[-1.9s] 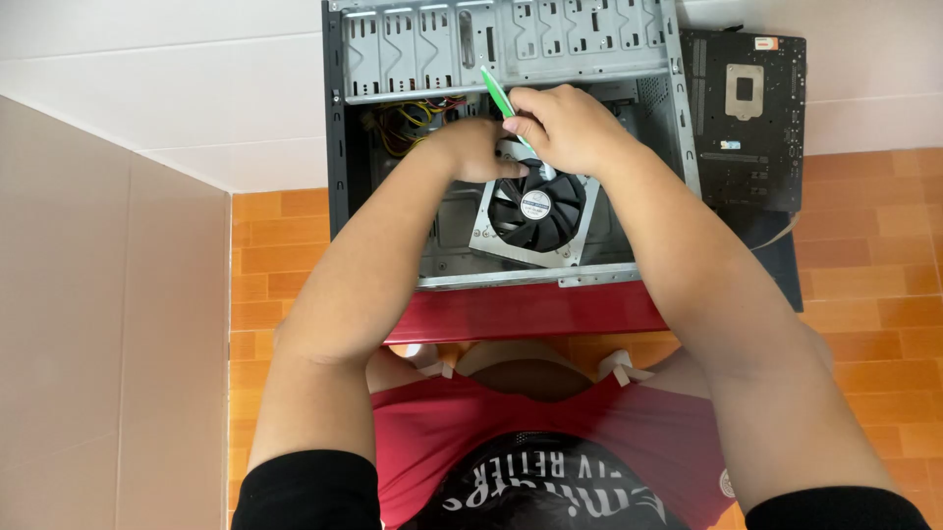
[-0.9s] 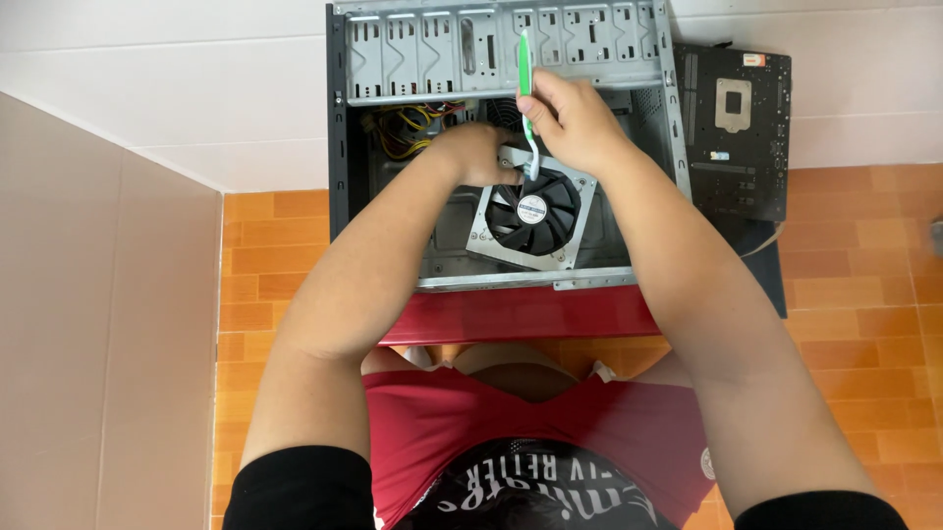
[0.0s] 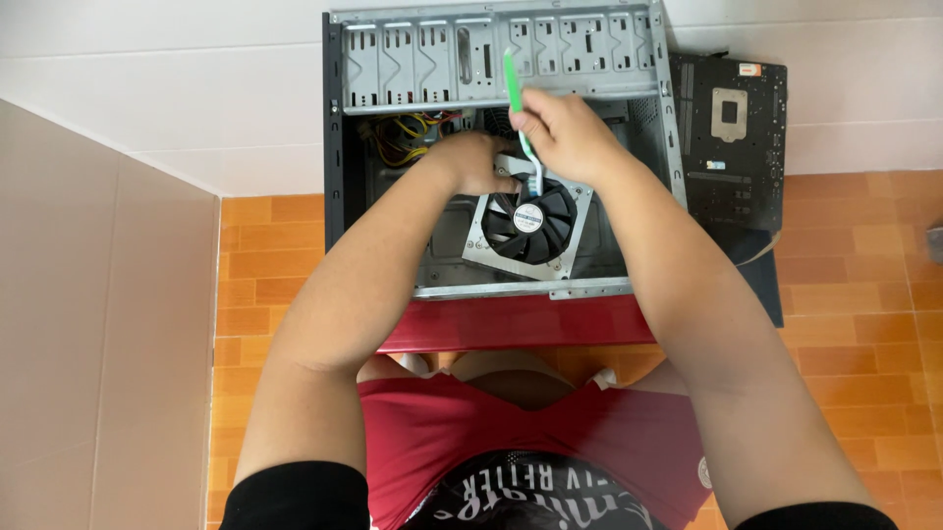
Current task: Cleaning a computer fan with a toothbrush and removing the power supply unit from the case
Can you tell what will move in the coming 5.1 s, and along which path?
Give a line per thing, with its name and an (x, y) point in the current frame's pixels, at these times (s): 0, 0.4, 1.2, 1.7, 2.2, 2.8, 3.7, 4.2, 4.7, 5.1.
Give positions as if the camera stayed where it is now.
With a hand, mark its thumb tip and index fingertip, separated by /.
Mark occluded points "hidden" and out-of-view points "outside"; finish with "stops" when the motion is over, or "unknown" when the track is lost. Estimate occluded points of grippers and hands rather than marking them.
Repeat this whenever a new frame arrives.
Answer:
green and white toothbrush: (520, 121) (516, 120) (516, 120) (515, 119) (517, 118) (508, 128) (505, 138) (512, 126) (512, 129) (509, 135)
right hand: (510, 117)/(526, 133) (514, 115)/(508, 126) (514, 114)/(511, 126) (511, 112)/(515, 128) (511, 113)/(518, 128) (502, 129)/(512, 135) (501, 143)/(508, 144) (508, 124)/(526, 133) (508, 127)/(520, 133) (508, 132)/(512, 141)

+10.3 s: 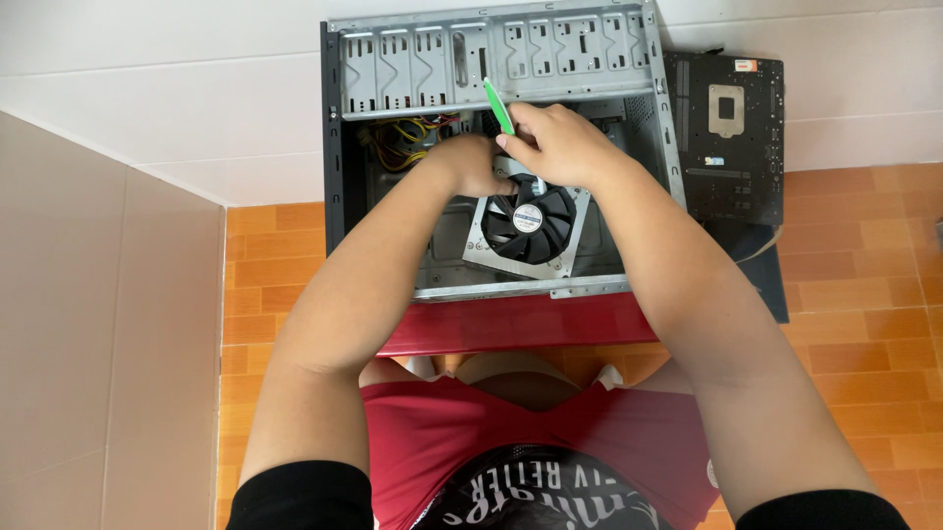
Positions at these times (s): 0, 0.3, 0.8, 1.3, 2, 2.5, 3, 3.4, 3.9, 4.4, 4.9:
right hand: (507, 140)/(520, 145) (510, 148)/(526, 159) (494, 122)/(509, 132) (501, 149)/(516, 157) (503, 151)/(513, 160) (497, 139)/(504, 152) (499, 126)/(500, 141) (501, 147)/(511, 165) (501, 135)/(511, 157) (507, 119)/(497, 146) (503, 128)/(497, 153)

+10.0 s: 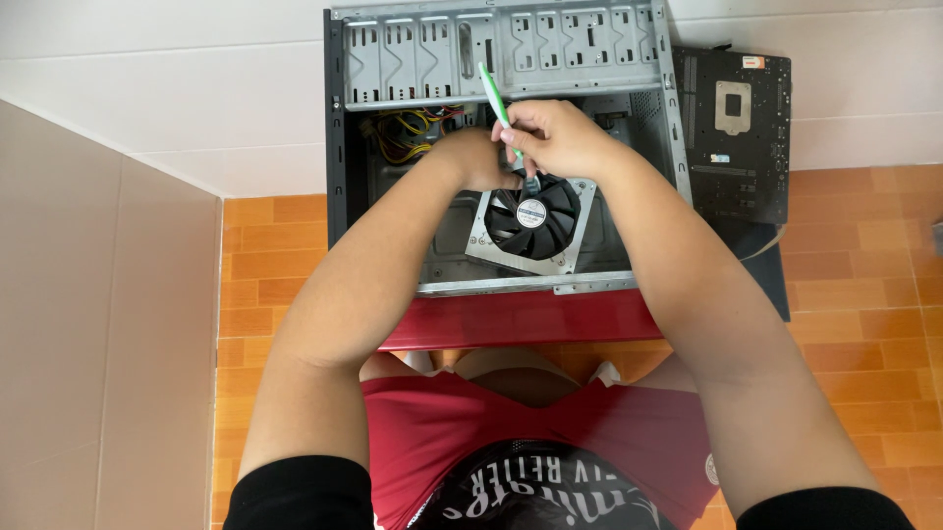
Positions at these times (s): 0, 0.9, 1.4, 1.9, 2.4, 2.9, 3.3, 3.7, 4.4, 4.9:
green and white toothbrush: (507, 128) (504, 136) (510, 111) (508, 126) (511, 115) (510, 127) (515, 115) (518, 106) (516, 117) (515, 118)
left hand: (522, 186)/(505, 164) (521, 185)/(529, 178) (521, 188)/(508, 158) (522, 186)/(507, 166) (524, 187)/(510, 151) (522, 187)/(507, 165) (522, 188)/(502, 160) (522, 187)/(504, 157) (528, 185)/(510, 154) (525, 185)/(510, 151)
right hand: (508, 134)/(502, 144) (498, 158)/(509, 148) (502, 125)/(505, 124) (503, 139)/(508, 140) (504, 122)/(516, 134) (507, 137)/(510, 141) (506, 120)/(509, 132) (510, 112)/(513, 126) (509, 120)/(515, 133) (509, 122)/(514, 132)

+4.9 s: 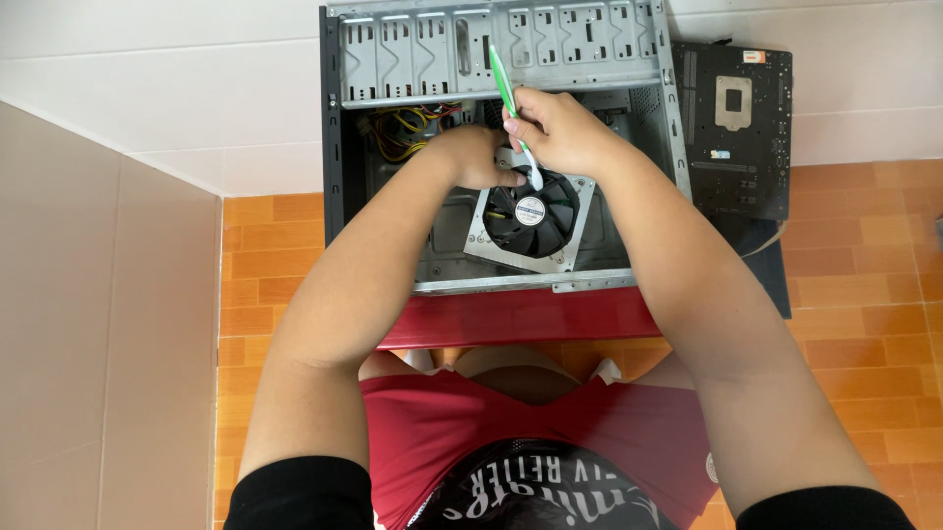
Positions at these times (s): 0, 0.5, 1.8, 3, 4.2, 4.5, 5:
green and white toothbrush: (513, 116) (513, 121) (519, 112) (522, 102) (528, 97) (524, 102) (529, 93)
right hand: (507, 120)/(512, 130) (511, 129)/(512, 135) (513, 116)/(512, 129) (520, 102)/(509, 119) (524, 94)/(519, 127) (521, 102)/(518, 133) (528, 92)/(519, 120)

